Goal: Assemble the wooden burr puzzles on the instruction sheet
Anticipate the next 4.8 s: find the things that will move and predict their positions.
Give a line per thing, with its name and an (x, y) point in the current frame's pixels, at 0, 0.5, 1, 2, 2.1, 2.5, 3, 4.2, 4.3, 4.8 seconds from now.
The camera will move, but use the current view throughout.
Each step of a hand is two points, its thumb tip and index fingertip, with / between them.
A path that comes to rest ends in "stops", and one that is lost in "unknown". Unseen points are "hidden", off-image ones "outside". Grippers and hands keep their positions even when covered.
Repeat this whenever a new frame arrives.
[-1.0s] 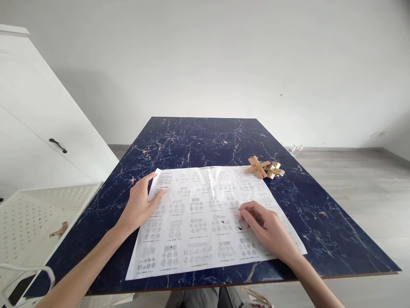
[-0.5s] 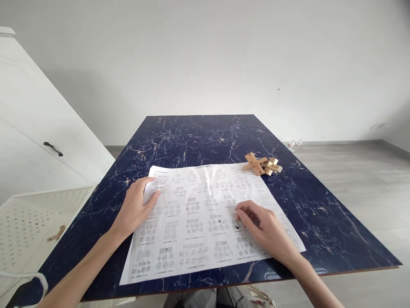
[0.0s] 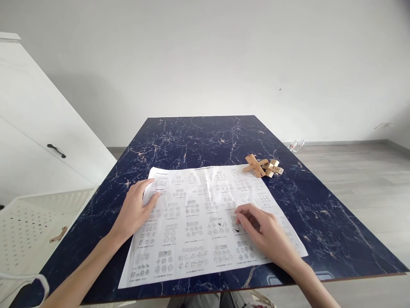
pale square-bar wooden burr puzzle: (273, 169) (273, 169) (273, 169) (273, 169) (273, 169) (273, 169) (273, 169) (271, 177) (252, 183) (200, 191)
left hand: (159, 192)/(155, 181) (159, 192)/(155, 180) (159, 193)/(153, 177) (160, 196)/(150, 175) (160, 196)/(151, 175) (161, 196)/(152, 176) (160, 197)/(156, 180) (167, 195)/(168, 185) (185, 199)/(183, 180) (206, 207)/(203, 183)
right hand: (239, 215)/(235, 219) (238, 215)/(235, 219) (238, 214)/(235, 219) (236, 215)/(236, 220) (236, 215)/(236, 220) (237, 215)/(236, 220) (237, 216)/(237, 220) (280, 176)/(283, 193) (261, 182)/(264, 197) (207, 185)/(214, 201)

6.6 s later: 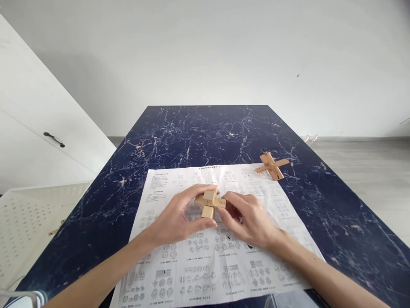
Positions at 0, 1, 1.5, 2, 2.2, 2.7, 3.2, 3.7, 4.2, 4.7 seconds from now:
pale square-bar wooden burr puzzle: (209, 204) (209, 212) (207, 214) (207, 209) (205, 206) (197, 187) (204, 184) (213, 188) (217, 190) (202, 200)
left hand: (219, 223)/(219, 188) (212, 210)/(208, 220) (214, 212)/(214, 213) (204, 197)/(219, 194) (199, 187)/(216, 203) (193, 177)/(195, 195) (203, 186)/(206, 179) (208, 194)/(213, 183) (215, 206)/(220, 184) (205, 205)/(204, 187)
right hand: (218, 209)/(231, 218) (220, 215)/(220, 215) (219, 215)/(217, 214) (215, 216)/(216, 214) (217, 210)/(219, 215) (230, 183)/(230, 189) (228, 189)/(229, 187) (220, 202)/(217, 201) (224, 195)/(220, 191) (236, 179)/(241, 182)

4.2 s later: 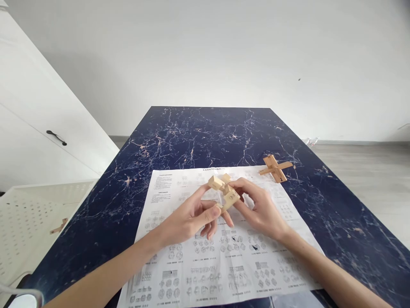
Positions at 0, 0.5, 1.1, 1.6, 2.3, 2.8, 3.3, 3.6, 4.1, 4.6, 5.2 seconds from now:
pale square-bar wooden burr puzzle: (224, 190) (208, 200) (218, 197) (216, 199) (213, 206) (218, 207) (222, 204) (232, 197) (276, 209) (288, 200) (296, 203)
left hand: (222, 206)/(226, 184) (210, 204)/(209, 187) (222, 217)/(216, 190) (221, 222)/(211, 194) (207, 196)/(199, 199) (205, 182)/(199, 194) (207, 187)/(199, 196) (205, 187)/(198, 196) (206, 190)/(198, 198) (198, 209)/(192, 212) (143, 242)/(141, 239)
right hand: (230, 195)/(226, 191) (241, 180)/(245, 183) (230, 193)/(232, 197) (226, 201)/(226, 190) (209, 219)/(194, 202) (214, 216)/(200, 204) (221, 213)/(207, 198) (230, 205)/(217, 192) (270, 217)/(264, 201) (279, 201)/(285, 183) (276, 170)/(277, 172)

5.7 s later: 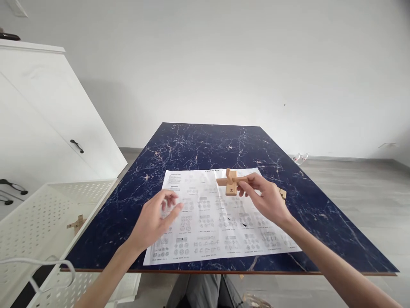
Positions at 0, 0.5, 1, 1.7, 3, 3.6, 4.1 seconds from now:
brown flat-slat wooden cross puzzle: (231, 181) (210, 181) (212, 180) (210, 188) (210, 187) (211, 185) (212, 182)
left hand: (183, 205)/(179, 200) (215, 199)/(214, 174) (217, 198)/(214, 174) (213, 203)/(213, 181) (213, 204)/(213, 178) (213, 199)/(216, 179) (212, 192)/(209, 168)
right hand: (241, 182)/(239, 186) (218, 180)/(218, 186) (220, 180)/(221, 185) (220, 189)/(221, 196) (219, 188)/(218, 194) (221, 182)/(221, 189) (226, 179)/(225, 183)

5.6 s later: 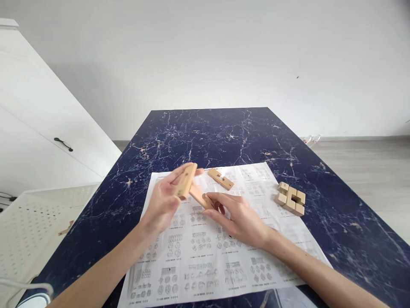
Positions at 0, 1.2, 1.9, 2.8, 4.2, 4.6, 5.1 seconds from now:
pale square-bar wooden burr puzzle: (291, 198) (291, 198) (291, 198) (293, 200) (135, 235) (121, 242) (131, 230)
brown flat-slat wooden cross puzzle: (193, 187) (211, 189) (169, 191) (148, 193) stops
left hand: (178, 195)/(192, 163) (223, 209)/(212, 174) (180, 196)/(172, 180) (181, 231)/(178, 208) (112, 228)/(115, 218) (97, 244)/(102, 235) (142, 231)/(128, 212)
right hand: (205, 209)/(204, 205) (264, 212)/(255, 205) (275, 238)/(265, 236) (289, 210)/(291, 192) (126, 271)/(121, 226) (124, 272)/(108, 236) (265, 253)/(256, 230)

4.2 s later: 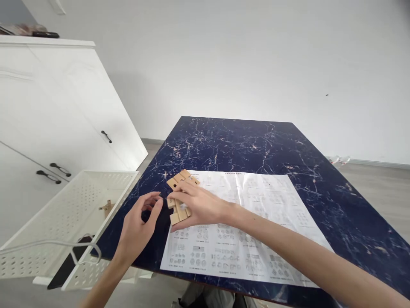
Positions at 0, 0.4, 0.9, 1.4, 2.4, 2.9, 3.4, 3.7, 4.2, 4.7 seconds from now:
pale square-bar wooden burr puzzle: (177, 210) (165, 214) (170, 207) (167, 199) stops
left hand: (163, 201)/(161, 195) (151, 210)/(151, 206) (178, 210)/(169, 194) (178, 207)/(162, 190) (173, 205)/(159, 191) stops
right hand: (172, 233)/(168, 201) (168, 236)/(156, 208) (285, 245)/(277, 227) (299, 248)/(291, 239) (301, 243)/(293, 241) unknown

